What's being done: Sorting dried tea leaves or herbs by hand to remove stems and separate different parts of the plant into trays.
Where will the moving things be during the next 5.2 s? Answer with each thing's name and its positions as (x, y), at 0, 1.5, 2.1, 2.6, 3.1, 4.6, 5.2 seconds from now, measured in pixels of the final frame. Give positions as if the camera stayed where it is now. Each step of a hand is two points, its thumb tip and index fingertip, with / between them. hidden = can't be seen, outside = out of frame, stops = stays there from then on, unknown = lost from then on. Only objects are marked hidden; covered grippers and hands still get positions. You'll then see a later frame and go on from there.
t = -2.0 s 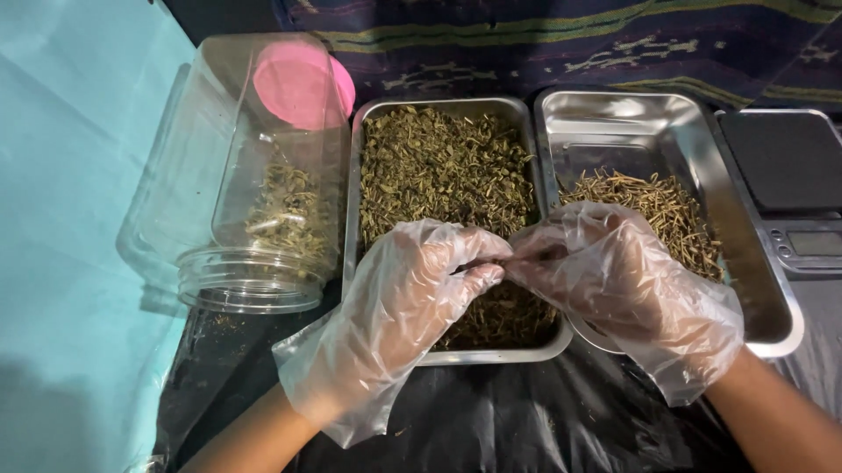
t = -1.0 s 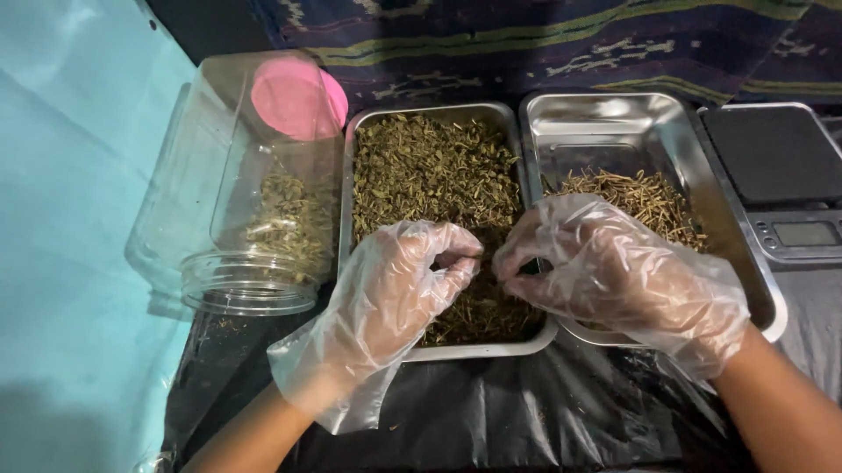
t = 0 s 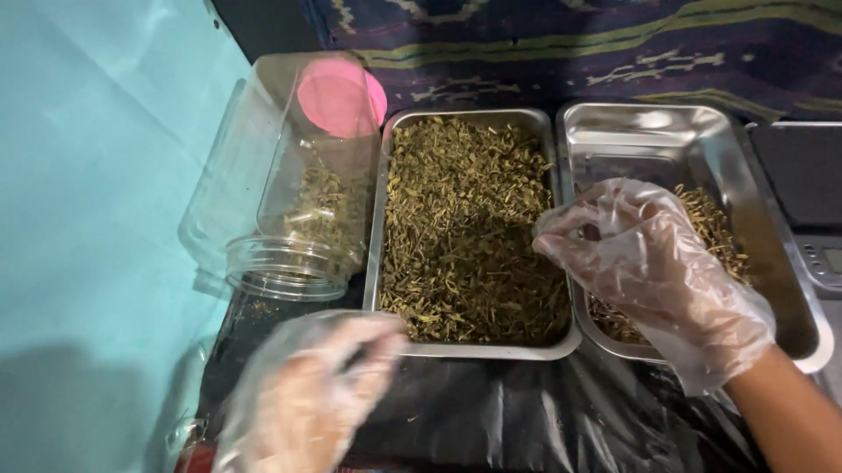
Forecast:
left hand: (400, 346)/(404, 326) (488, 216)/(501, 214) (476, 221)/(486, 216) (474, 223)/(483, 207) (483, 227)/(492, 210) (459, 213)/(464, 212) (454, 207)/(461, 204)
right hand: (609, 230)/(564, 227) (544, 254)/(505, 234) (600, 225)/(540, 234) (603, 307)/(559, 305) (612, 237)/(618, 254) (459, 279)/(425, 297) (439, 311)/(420, 314)

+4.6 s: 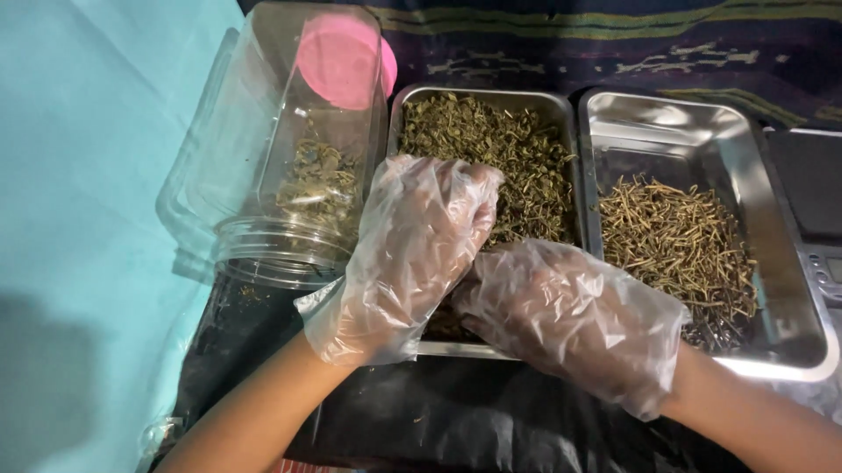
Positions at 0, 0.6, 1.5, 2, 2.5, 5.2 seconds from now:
small dried herb sprig: hidden hidden hidden (534, 236) (552, 232) (526, 222)
left hand: (479, 196)/(486, 196) (478, 189)/(489, 187) (489, 192)/(493, 189) (523, 243)/(529, 219) (544, 259)/(557, 201) (276, 210)/(292, 215)
right hand: (481, 269)/(439, 286) (456, 302)/(429, 303) (492, 303)/(473, 285) (552, 240)/(551, 233) (612, 199)/(541, 232) (606, 226)/(551, 188)

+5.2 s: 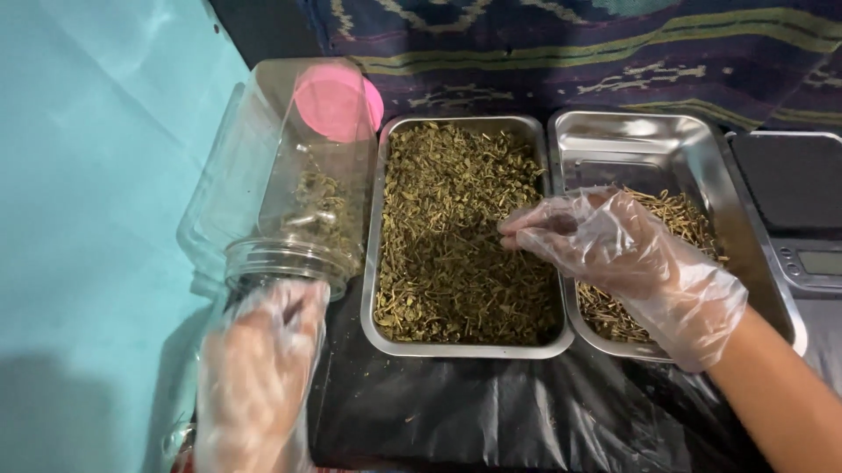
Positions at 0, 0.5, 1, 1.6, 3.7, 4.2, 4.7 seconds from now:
small dried herb sprig: hidden hidden (485, 254) (501, 240) (506, 253) (502, 253) hidden
left hand: (276, 241)/(285, 243) (433, 220)/(462, 183) (471, 227)/(488, 212) (500, 253)/(501, 227) (303, 341)/(331, 317) (298, 340)/(337, 282) (475, 155)/(472, 129)
right hand: (574, 236)/(523, 206) (548, 207)/(519, 209) (504, 262)/(499, 253) (547, 241)/(521, 233) (522, 239)/(517, 243) (514, 227)/(530, 187) (479, 209)/(443, 201)

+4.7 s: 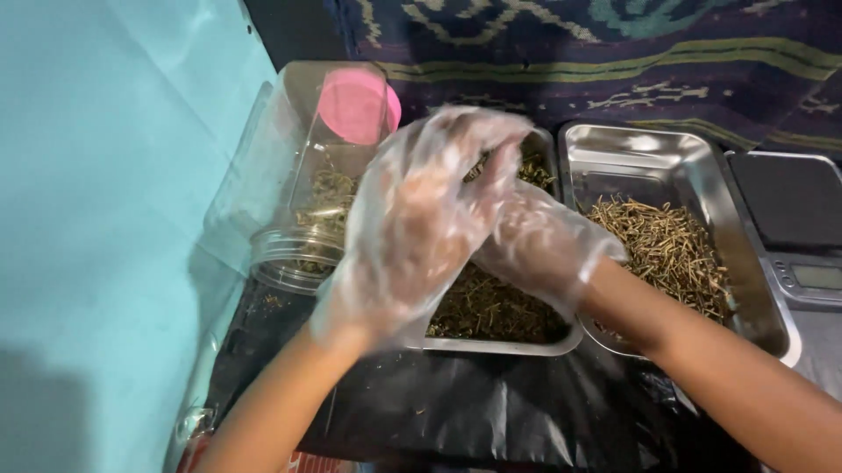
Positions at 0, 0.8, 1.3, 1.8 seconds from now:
left hand: (507, 157)/(506, 132) (485, 239)/(513, 215) (435, 197)/(482, 201) (482, 234)/(501, 203)
right hand: (495, 213)/(461, 203) (622, 202)/(623, 191) (621, 245)/(594, 233) (527, 262)/(521, 258)

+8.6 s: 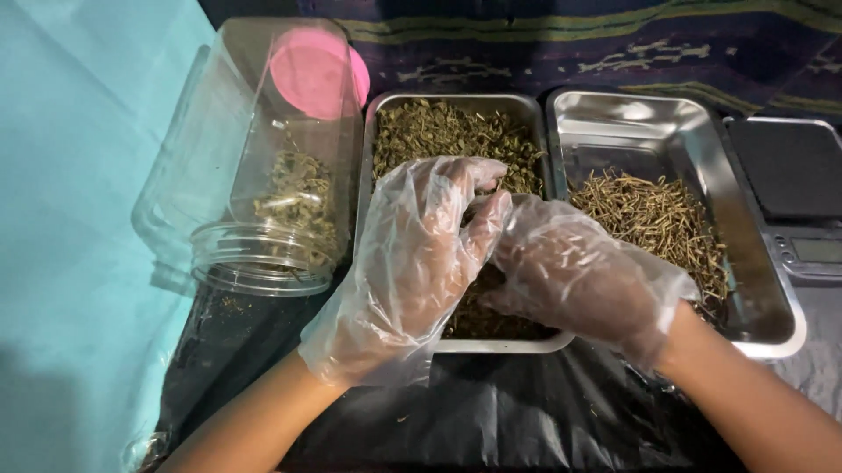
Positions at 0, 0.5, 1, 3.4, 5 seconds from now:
left hand: (498, 190)/(496, 173) (492, 182)/(493, 168) (481, 170)/(481, 151) (518, 220)/(514, 198) (486, 178)/(494, 164)
right hand: (594, 226)/(517, 200) (515, 199)/(491, 173) (632, 136)/(530, 168) (799, 276)/(596, 131) (520, 210)/(504, 227)

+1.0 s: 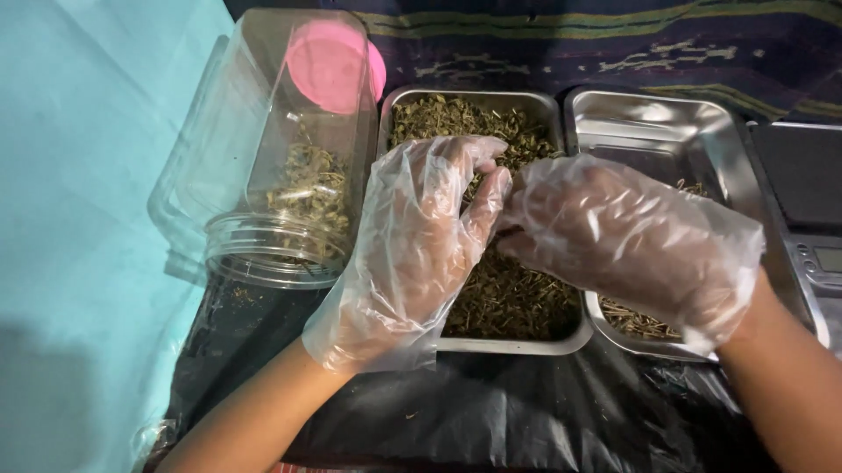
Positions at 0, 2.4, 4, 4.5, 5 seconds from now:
left hand: (497, 174)/(498, 155) (533, 226)/(531, 203) (502, 182)/(512, 169) (504, 181)/(511, 166) (506, 182)/(519, 166)
right hand: (654, 144)/(547, 173) (839, 298)/(622, 139) (534, 215)/(517, 232) (591, 205)/(528, 209) (609, 232)/(579, 188)

